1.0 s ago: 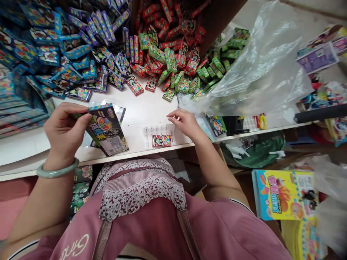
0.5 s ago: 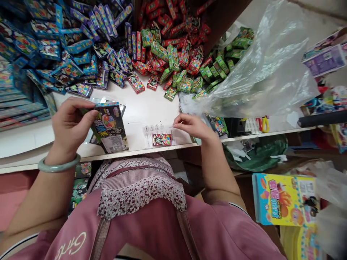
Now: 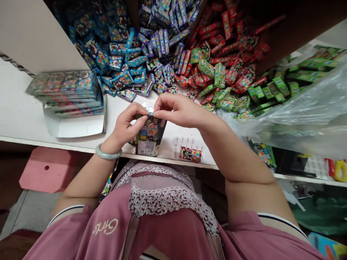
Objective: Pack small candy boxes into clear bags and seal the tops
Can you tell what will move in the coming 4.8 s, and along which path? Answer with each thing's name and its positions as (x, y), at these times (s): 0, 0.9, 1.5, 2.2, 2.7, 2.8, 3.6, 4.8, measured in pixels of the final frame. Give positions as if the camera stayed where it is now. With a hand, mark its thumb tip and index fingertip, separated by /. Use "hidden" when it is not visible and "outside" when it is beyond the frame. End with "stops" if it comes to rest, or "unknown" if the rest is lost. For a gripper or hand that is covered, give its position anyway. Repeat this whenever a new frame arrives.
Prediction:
clear bag with dark printed card, filled with candy boxes: (151, 134) (149, 134) (60, 78) (52, 78) stops
clear bag with black and green printed card: hidden hidden (140, 128) (144, 126) (146, 130) (146, 130) (147, 127) (141, 119)
left hand: (147, 116)/(147, 117) (151, 133)/(151, 119) (73, 90)/(68, 76) (138, 131)/(135, 117) (141, 130)/(138, 119) (143, 131)/(139, 119) (142, 133)/(139, 118) (134, 116)/(135, 112)
right hand: (150, 115)/(156, 113) (151, 117)/(156, 116) (150, 116)/(147, 112) (153, 110)/(150, 103) (154, 113)/(149, 106) (153, 116)/(148, 107) (149, 113)/(151, 102) (149, 114)/(148, 104)

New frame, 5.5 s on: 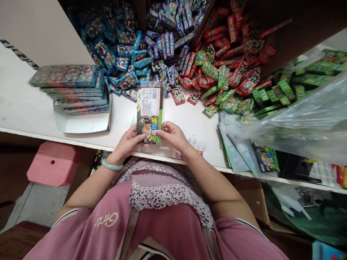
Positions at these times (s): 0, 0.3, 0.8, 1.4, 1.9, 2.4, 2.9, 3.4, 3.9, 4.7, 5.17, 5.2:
clear bag with black and green printed card: (150, 116) (143, 131) (153, 142) (152, 146) (151, 150) (150, 151) (159, 148) (156, 152) (157, 155) (157, 150) stops
left hand: (148, 135)/(148, 126) (138, 117)/(137, 112) (145, 129)/(141, 114) (145, 125)/(143, 123) (148, 125)/(142, 127) (144, 140)/(143, 135) (153, 136)/(148, 120) (151, 138)/(144, 132) (151, 141)/(151, 139) (150, 132)/(146, 128) (154, 131)/(151, 132) (154, 131)/(151, 132)
right hand: (153, 131)/(159, 129) (149, 148)/(155, 143) (159, 133)/(164, 117) (160, 125)/(161, 124) (154, 129)/(158, 130) (159, 141)/(157, 140) (170, 126)/(168, 125) (167, 134)/(165, 132) (166, 138)/(165, 139) (196, 143)/(196, 143) (166, 132)/(172, 131) (161, 130)/(166, 130)

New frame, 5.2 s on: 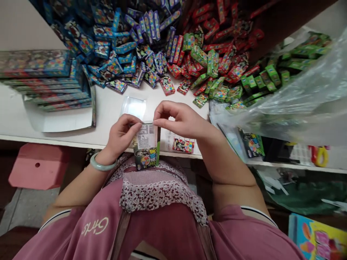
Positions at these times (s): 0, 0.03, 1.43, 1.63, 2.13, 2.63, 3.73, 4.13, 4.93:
clear bag with black and green printed card: (147, 145) (146, 146) (146, 145) (129, 124) (129, 113) (130, 114) (129, 118) (134, 122) (128, 119)
small green candy box: (201, 100) (201, 100) (201, 100) (196, 103) (184, 111) (181, 112) (159, 115) (156, 121) hidden
left hand: (141, 124)/(138, 125) (141, 124)/(138, 126) (141, 126)/(138, 122) (111, 106)/(103, 102) (113, 110)/(103, 108) (140, 128)/(145, 107) (142, 133)/(143, 107) (142, 135)/(145, 111) (140, 129)/(138, 105)
right hand: (153, 124)/(159, 123) (147, 123)/(153, 121) (146, 118)/(145, 120) (188, 104)/(186, 99) (184, 120)/(181, 117) (179, 121)/(179, 106) (161, 126)/(152, 109) (153, 135)/(148, 108) (169, 89)/(168, 85)

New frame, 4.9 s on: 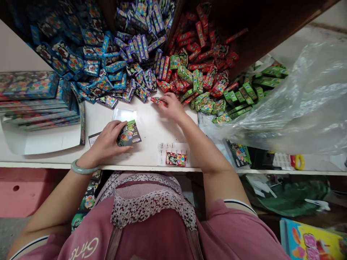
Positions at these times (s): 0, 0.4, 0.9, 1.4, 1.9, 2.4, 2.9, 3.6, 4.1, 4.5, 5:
small red candy box: (159, 102) (162, 115) (151, 122) (142, 132) hidden hidden hidden hidden hidden hidden hidden
small purple candy box: (142, 94) (142, 94) (142, 94) (142, 94) (143, 93) (154, 117) (147, 119) (145, 136) hidden hidden hidden
small blue candy box: hidden hidden hidden hidden hidden (123, 96) (123, 96) (123, 96) (123, 96) (123, 96) (156, 117)
left hand: (131, 145)/(128, 122) (131, 145)/(129, 122) (133, 146)/(131, 121) (135, 148)/(131, 123) (133, 146)/(129, 122) (131, 146)/(127, 122) (130, 145)/(126, 120) (133, 150)/(131, 125) (134, 148)/(128, 122) (130, 147)/(124, 121) (126, 146)/(121, 121)
right hand: (159, 104)/(157, 99) (159, 116)/(162, 103) (152, 133)/(146, 112) (140, 145)/(136, 125) (141, 96)/(146, 87) (156, 113)/(156, 103) (148, 132)/(141, 111) (147, 145)/(136, 130) (136, 124)/(131, 119) (125, 88)/(120, 86) (165, 123)/(160, 122)

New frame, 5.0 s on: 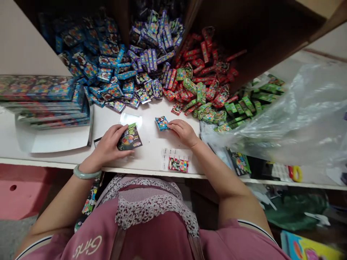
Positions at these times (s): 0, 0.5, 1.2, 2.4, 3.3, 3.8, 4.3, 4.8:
clear bag with black and green printed card: (120, 140) (125, 141) (126, 141) (131, 138) (128, 150) (130, 150) (132, 149) (129, 152)
small blue candy box: (162, 123) (164, 132) (163, 130) (149, 132) (126, 130) (131, 130) (134, 129) (132, 134)
left hand: (132, 149)/(130, 124) (136, 151)/(134, 126) (136, 151)/(135, 127) (143, 148)/(135, 125) (125, 143)/(122, 126) (125, 142)/(124, 127) (124, 135)/(125, 127) (126, 136)/(124, 132)
right hand: (170, 130)/(165, 128) (159, 118)/(157, 114) (164, 139)/(162, 125) (146, 146)/(145, 129) (137, 136)/(127, 132) (141, 136)/(134, 129) (144, 132)/(147, 133) (139, 138)/(144, 137)

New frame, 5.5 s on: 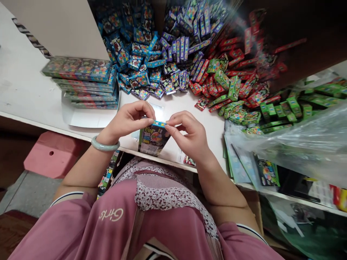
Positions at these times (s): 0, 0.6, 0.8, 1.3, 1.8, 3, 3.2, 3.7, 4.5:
small blue candy box: (158, 124) (157, 126) (156, 125) (158, 123) (155, 118) (161, 117) (161, 117) (159, 114) (158, 114)
left hand: (158, 122)/(150, 122) (157, 126)/(149, 123) (155, 126)/(149, 123) (159, 122)/(149, 122) (159, 120)/(152, 112) (156, 124)/(157, 119) (156, 125)/(158, 118) (157, 124)/(159, 119) (158, 115)/(152, 104)
right hand: (164, 126)/(165, 129) (165, 126)/(166, 130) (165, 128)/(163, 131) (166, 124)/(164, 126) (167, 118)/(166, 122) (167, 114)/(168, 118) stops

